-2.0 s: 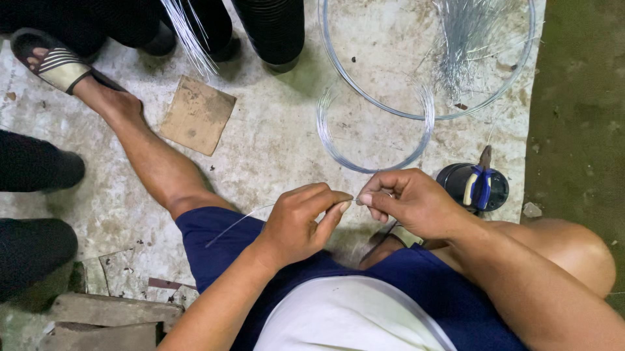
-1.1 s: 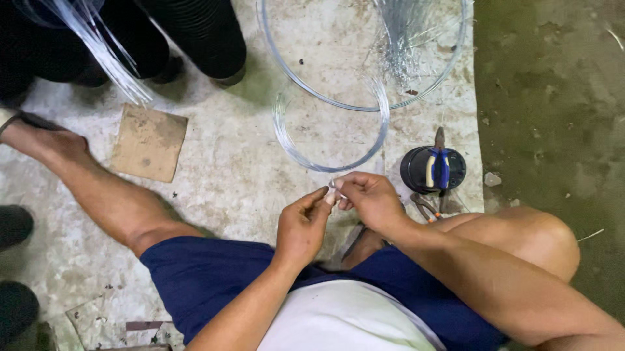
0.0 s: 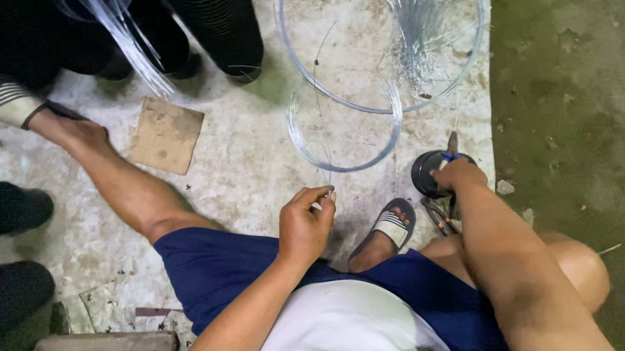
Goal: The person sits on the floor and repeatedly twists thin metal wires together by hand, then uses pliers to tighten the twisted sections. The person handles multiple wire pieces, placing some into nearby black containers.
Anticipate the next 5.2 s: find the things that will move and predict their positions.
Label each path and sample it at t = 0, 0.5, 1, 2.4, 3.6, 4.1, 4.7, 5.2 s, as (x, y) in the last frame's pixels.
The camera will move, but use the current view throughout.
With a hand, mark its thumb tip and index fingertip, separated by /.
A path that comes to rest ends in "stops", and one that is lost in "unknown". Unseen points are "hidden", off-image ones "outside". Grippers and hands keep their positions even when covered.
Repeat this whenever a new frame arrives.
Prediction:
thin metal wire: (325, 141) (269, 137) (275, 151) (287, 141) (291, 138) (294, 134) (297, 129) (270, 148)
pliers with blue and cream handles: (450, 159) (398, 132) (308, 208) (304, 222) (307, 216) (309, 217) (307, 210) (304, 211)
left hand: (332, 198)/(332, 192) (286, 197)/(286, 187) (260, 209)/(259, 202) (269, 210)/(277, 212) (271, 204)/(280, 207) (267, 206)/(279, 211) (268, 213)/(252, 200) (263, 205)/(255, 201)
right hand: (433, 174)/(459, 168) (403, 146)/(408, 139) (315, 221)/(314, 207) (310, 233)/(304, 217) (312, 227)/(308, 209) (312, 225)/(308, 211) stops

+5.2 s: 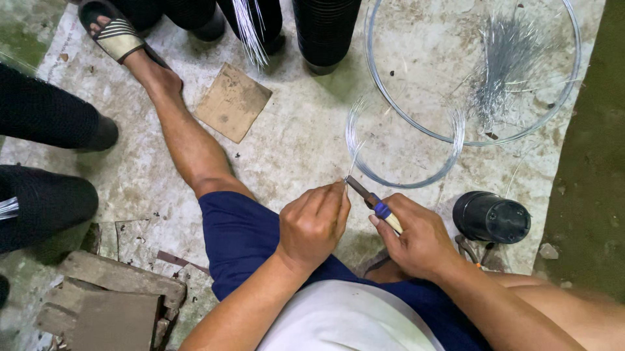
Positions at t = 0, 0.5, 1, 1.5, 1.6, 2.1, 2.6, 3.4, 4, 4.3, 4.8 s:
thin metal wire: (369, 139) (370, 139) (372, 139) (389, 124) (390, 125) (394, 127) (395, 134) (399, 133) (400, 140) (401, 137) (412, 125)
pliers with blue and cream handles: (380, 208) (380, 208) (380, 209) (383, 209) (384, 210) (383, 210) (386, 213) (385, 212) (386, 213) (385, 212) (458, 162)
left hand: (344, 190)/(339, 184) (346, 189)/(341, 182) (345, 190)/(342, 180) (345, 190)/(342, 181) (346, 191)/(343, 183) (348, 193)/(345, 185) (346, 195)/(351, 192) (346, 193)/(352, 192) (347, 195)/(354, 197) (345, 195)/(351, 198) (348, 192)/(360, 188)
right hand: (374, 221)/(376, 210) (374, 223)/(374, 202) (375, 222)/(376, 206) (375, 225)/(375, 209) (376, 225)/(374, 212) (378, 223)/(378, 204) (379, 224)/(379, 206) (378, 227)/(376, 207) (380, 227)/(380, 211) (383, 227)/(384, 215) (453, 171)/(471, 172)

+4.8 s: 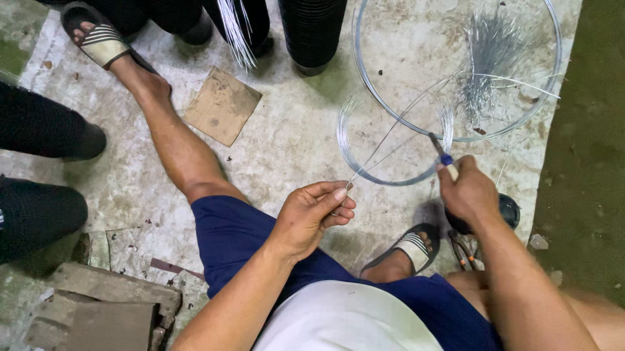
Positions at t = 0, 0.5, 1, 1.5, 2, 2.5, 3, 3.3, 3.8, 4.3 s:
thin metal wire: (398, 124) (396, 117) (373, 122) (406, 150) (404, 154) (400, 184) (353, 228) (346, 233) (341, 253) (356, 233)
pliers with blue and cream handles: (445, 159) (487, 173) (465, 161) (495, 197) (497, 210) stops
left hand: (339, 193)/(350, 188) (339, 195)/(352, 195) (339, 194)/(350, 194) (356, 200)/(362, 199) (357, 202)/(363, 202) (354, 206)/(355, 206) (342, 234)/(347, 227) (335, 242)/(337, 236) (321, 254)/(324, 248) (291, 241)/(302, 233)
right hand: (441, 168)/(458, 168) (482, 176)/(504, 178) (459, 169)/(479, 168) (485, 199)/(516, 205) (411, 186)/(402, 173) (362, 202)/(364, 217) (367, 239)/(357, 229) (356, 240)/(352, 233) (370, 262)/(368, 256) (419, 243)/(410, 235)

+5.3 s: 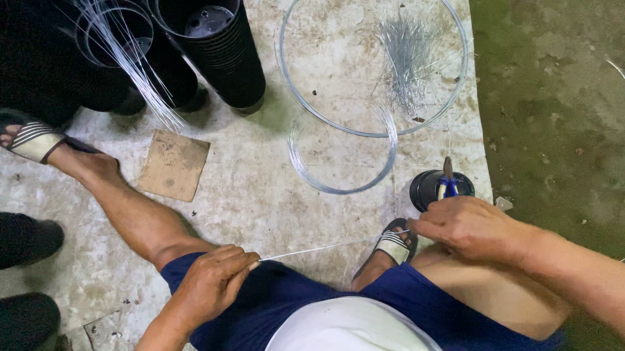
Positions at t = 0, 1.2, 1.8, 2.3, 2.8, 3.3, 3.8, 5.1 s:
thin metal wire: (327, 248) (352, 144) (425, 70) hidden hidden hidden hidden hidden
C-shaped bundle of wires: (342, 191) (342, 191) (342, 191) (342, 191) (349, 184) (317, 210) (320, 219) (312, 231)
left hand: (250, 269)/(255, 258) (349, 231)/(347, 222) (317, 245)/(314, 240) (314, 246)/(311, 245) (314, 251)/(309, 250) (313, 249)/(309, 250) (311, 252)/(305, 252) (227, 228)/(227, 218)
right hand: (438, 242)/(411, 226) (356, 194)/(352, 197) (433, 82)/(440, 86) (366, 188)/(362, 179) (348, 195)/(348, 193) (321, 218)/(314, 214) (336, 216)/(336, 218) (373, 189)/(372, 177)

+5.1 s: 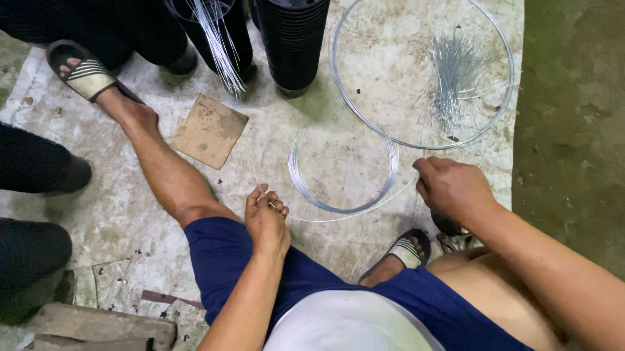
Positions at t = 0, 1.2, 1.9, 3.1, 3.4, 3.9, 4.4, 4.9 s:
thin metal wire: (337, 219) (357, 276) (346, 167) (323, 210) (327, 205) (328, 214) (333, 217) (329, 188)
left hand: (264, 192)/(265, 183) (318, 165)/(325, 157) (340, 180)/(346, 174) (295, 165)/(305, 162) (295, 170)/(306, 167) (229, 211)/(243, 208) (223, 220)/(235, 214) (228, 175)/(239, 169)
right hand: (420, 182)/(421, 171) (346, 228)/(334, 229) (360, 164)/(361, 150) (334, 219)/(331, 212) (339, 212)/(338, 209) (391, 212)/(393, 205) (403, 213)/(407, 207) (396, 194)/(397, 190)

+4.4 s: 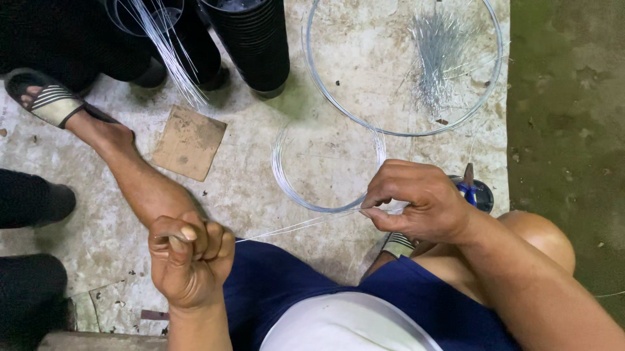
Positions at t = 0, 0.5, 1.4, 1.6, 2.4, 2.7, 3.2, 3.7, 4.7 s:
thin metal wire: (293, 227) (292, 195) (328, 189) (327, 189) (322, 188) (326, 189) (332, 206) stops
left hand: (174, 245)/(188, 237) (182, 194)/(193, 185) (338, 195)/(340, 190) (334, 194)/(338, 191) (333, 195)/(334, 194) (330, 198)/(328, 203) (327, 210)/(323, 213) (331, 211)/(327, 212) (335, 214)/(333, 212)
right hand: (370, 214)/(371, 208) (364, 192)/(367, 188) (345, 197)/(346, 196) (346, 198)/(345, 200) (348, 196)/(345, 196) (344, 203)/(345, 199) (349, 216)/(343, 211) (344, 211)/(343, 218) (348, 211)/(348, 216)

